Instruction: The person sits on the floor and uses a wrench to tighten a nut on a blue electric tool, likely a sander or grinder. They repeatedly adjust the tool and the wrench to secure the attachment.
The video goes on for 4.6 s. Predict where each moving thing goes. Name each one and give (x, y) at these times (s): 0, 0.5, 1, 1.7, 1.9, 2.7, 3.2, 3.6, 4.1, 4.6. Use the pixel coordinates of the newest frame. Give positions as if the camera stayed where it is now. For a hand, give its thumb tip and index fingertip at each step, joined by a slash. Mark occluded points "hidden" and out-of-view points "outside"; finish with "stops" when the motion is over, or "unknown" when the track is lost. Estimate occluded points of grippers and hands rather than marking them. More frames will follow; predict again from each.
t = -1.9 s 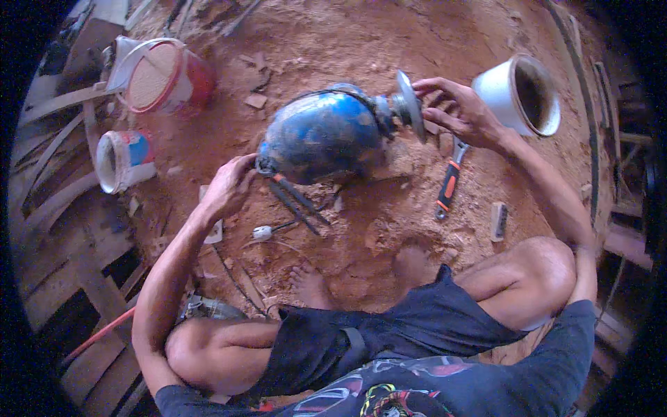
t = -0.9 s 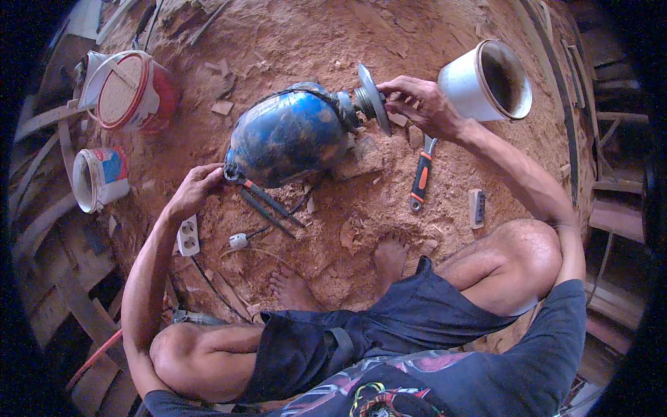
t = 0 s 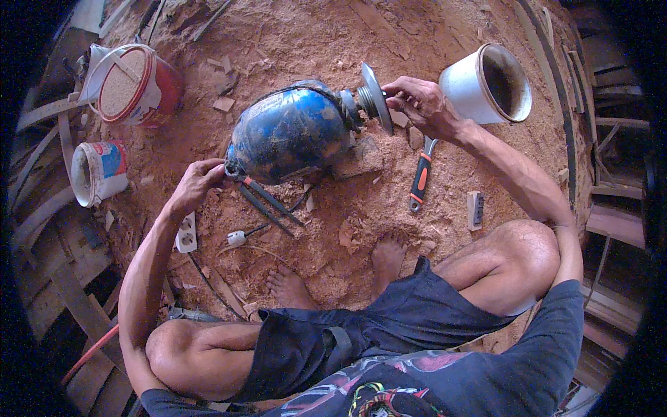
left hand: (225, 166)/(233, 169) (222, 165)/(232, 170) (227, 168)/(232, 162) (226, 168)/(230, 162) (226, 166)/(231, 163) (221, 154)/(228, 160) (231, 154)/(242, 161) (238, 160)/(242, 165) (236, 159)/(236, 158) (218, 166)/(222, 163)
right hand: (390, 103)/(384, 91) (396, 91)/(388, 89) (389, 102)/(381, 92) (387, 98)/(383, 91) (391, 97)/(385, 92) (388, 83)/(381, 91) (383, 85)/(382, 91) (383, 89)/(384, 95) (380, 89)/(385, 98) (398, 80)/(384, 89)

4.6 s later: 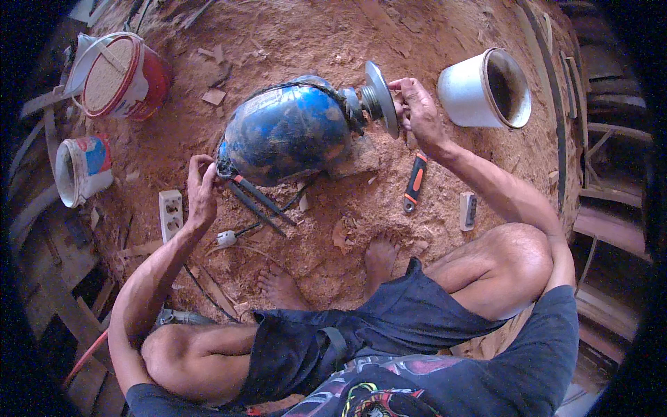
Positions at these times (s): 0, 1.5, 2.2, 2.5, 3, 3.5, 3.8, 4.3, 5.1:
left hand: (210, 162)/(214, 158) (223, 160)/(233, 157) (222, 161)/(228, 161) (223, 161)/(227, 160) (207, 151)/(225, 158) (227, 164)/(226, 156) (227, 163)/(224, 155) (221, 159)/(228, 163) (225, 162)/(224, 161)
right hand: (404, 80)/(389, 88) (393, 96)/(391, 97) (389, 91)/(393, 101) (398, 82)/(391, 98) (398, 85)/(388, 92) (391, 90)/(385, 88) (391, 90)/(386, 88) (391, 90)/(387, 89) (393, 96)/(389, 90)

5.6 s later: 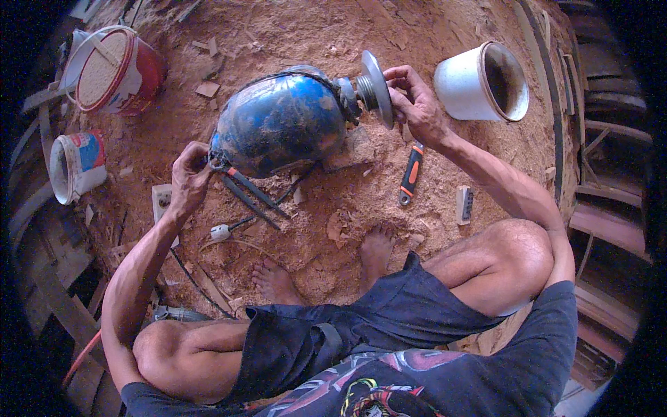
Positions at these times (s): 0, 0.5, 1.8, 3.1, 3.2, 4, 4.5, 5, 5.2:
left hand: (218, 159)/(213, 155) (227, 165)/(226, 158) (224, 154)/(223, 158) (197, 147)/(214, 157) (198, 148)/(215, 157) (214, 165)/(208, 147) (198, 144)/(214, 166) stops

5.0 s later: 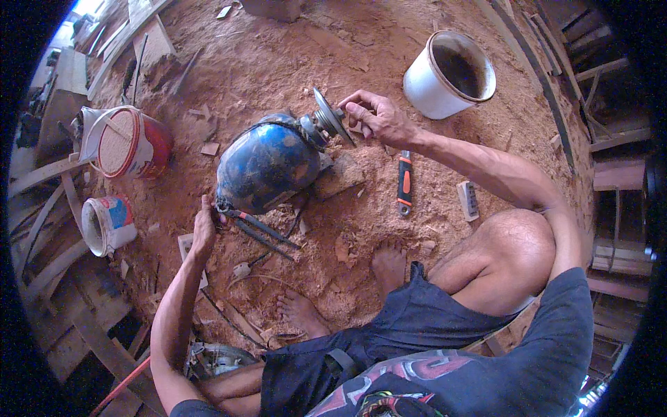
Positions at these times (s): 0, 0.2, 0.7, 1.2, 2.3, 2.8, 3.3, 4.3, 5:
adjustable wrench with black and orange handle: (404, 171) (404, 171) (404, 171) (404, 171) (405, 166) (423, 163) (397, 157) (383, 156) (374, 157)
left hand: (204, 194)/(224, 213) (206, 194)/(223, 212) (217, 198)/(226, 201) (214, 202)/(225, 206) (202, 197)/(223, 209) (218, 198)/(228, 203) (218, 197)/(225, 195) stops
right hand: (348, 105)/(342, 108) (347, 107)/(342, 107) (344, 117)/(341, 107) (356, 117)/(356, 114) (395, 171)/(413, 163) (414, 162)/(426, 160) (388, 161)/(390, 163) (372, 160)/(375, 164) (365, 157)/(366, 159)

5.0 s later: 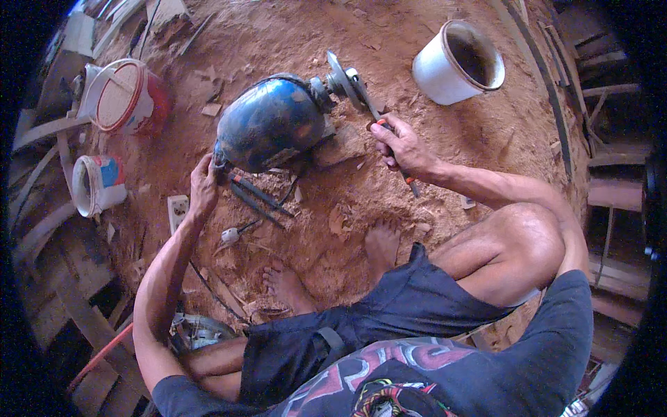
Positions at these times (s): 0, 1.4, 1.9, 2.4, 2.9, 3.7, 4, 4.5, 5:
long black-handled pliers: (253, 196) (246, 196) (242, 194) (249, 192) (256, 193) (248, 194) (245, 192) (244, 192) (240, 199)
left hand: (217, 156)/(223, 154) (238, 195)/(239, 202) (234, 189)/(235, 196) (246, 188)/(238, 189) (266, 194)/(263, 191) (266, 197)/(262, 200) (265, 199)/(264, 202) (262, 199)/(259, 204) (257, 206)/(253, 212)
right hand: (374, 127)/(373, 130) (383, 125)/(378, 128) (383, 125)/(380, 130) (383, 126)/(379, 130) (380, 132)/(382, 130) (381, 144)/(381, 130) (387, 166)/(388, 133) (397, 187)/(401, 164) (420, 187)/(418, 167)

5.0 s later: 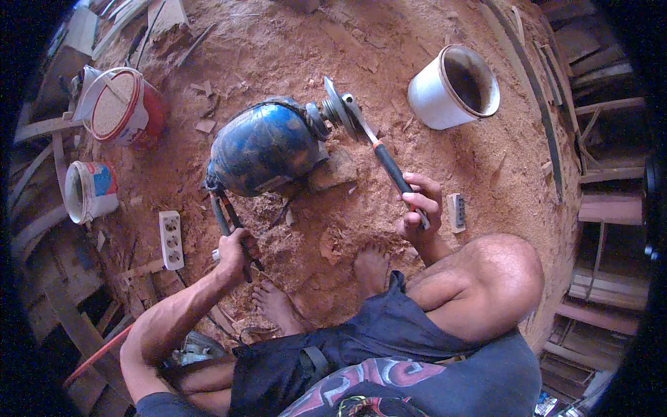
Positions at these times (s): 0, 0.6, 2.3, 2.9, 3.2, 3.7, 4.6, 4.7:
adjustable wrench with black and orange handle: (382, 153) (387, 147) (369, 126) (360, 106) (357, 96) (366, 116) (400, 210) (388, 212)
long black-handled pliers: (229, 222) (223, 223) (225, 229) (224, 227) (224, 227) (226, 223) (271, 248) (282, 248)
left hand: (246, 229)/(243, 235) (237, 232)/(237, 238) (238, 233)/(237, 239) (238, 232)/(236, 238) (237, 232)/(234, 239) (235, 233)/(237, 234) (247, 264)/(242, 265) (260, 265)/(256, 266)
right hand: (409, 217)/(407, 196) (459, 222)/(413, 199) (394, 100)/(395, 136) (357, 52)/(375, 101) (340, 41)/(358, 86) (366, 72)/(370, 115) (374, 163)/(386, 179) (366, 169)/(374, 173)

